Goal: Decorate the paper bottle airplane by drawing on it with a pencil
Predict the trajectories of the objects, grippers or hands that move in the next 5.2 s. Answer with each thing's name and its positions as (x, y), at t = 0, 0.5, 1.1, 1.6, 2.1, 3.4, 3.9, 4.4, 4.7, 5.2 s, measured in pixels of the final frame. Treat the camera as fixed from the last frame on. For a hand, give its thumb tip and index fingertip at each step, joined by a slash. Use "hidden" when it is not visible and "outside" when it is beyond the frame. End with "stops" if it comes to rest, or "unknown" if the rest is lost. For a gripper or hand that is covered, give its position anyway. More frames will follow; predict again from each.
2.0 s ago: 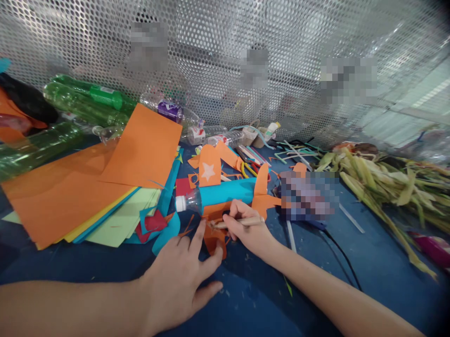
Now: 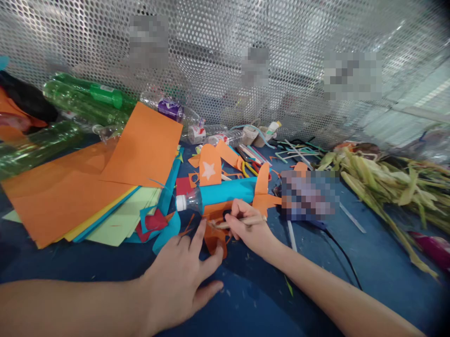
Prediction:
right hand: (225, 215)/(236, 222) (226, 215)/(238, 221) (226, 213)/(236, 221) (226, 215)/(237, 222) (226, 213)/(236, 220) (227, 213)/(239, 218) (230, 207)/(232, 222) (223, 216)/(233, 220) stops

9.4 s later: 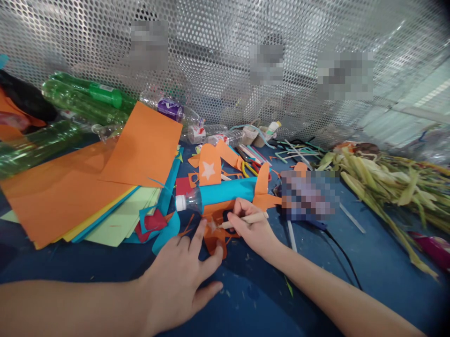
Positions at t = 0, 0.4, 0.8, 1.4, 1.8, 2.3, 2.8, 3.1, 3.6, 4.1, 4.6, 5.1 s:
left hand: (218, 280)/(220, 250) (217, 280)/(220, 249) (218, 280)/(221, 250) (218, 281)/(220, 249) (218, 280)/(220, 250) (218, 280)/(220, 248) (217, 279)/(216, 243) stops
right hand: (228, 213)/(240, 220) (229, 213)/(241, 220) (228, 213)/(241, 220) (226, 213)/(239, 221) (227, 214)/(240, 220) (229, 214)/(242, 220) (229, 214)/(240, 221) (229, 214)/(240, 222) (229, 213)/(240, 222) (230, 215)/(242, 221) (230, 215)/(242, 221) (232, 204)/(238, 216)

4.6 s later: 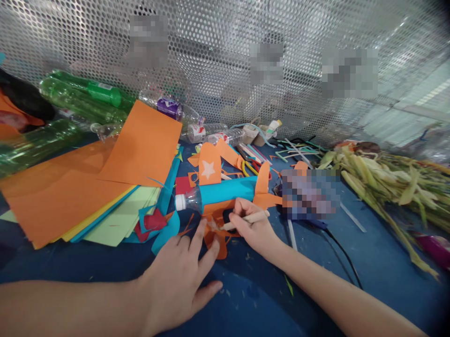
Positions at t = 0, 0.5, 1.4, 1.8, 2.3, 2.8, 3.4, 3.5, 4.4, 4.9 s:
right hand: (230, 214)/(242, 221) (232, 204)/(238, 215) (231, 207)/(245, 218) stops

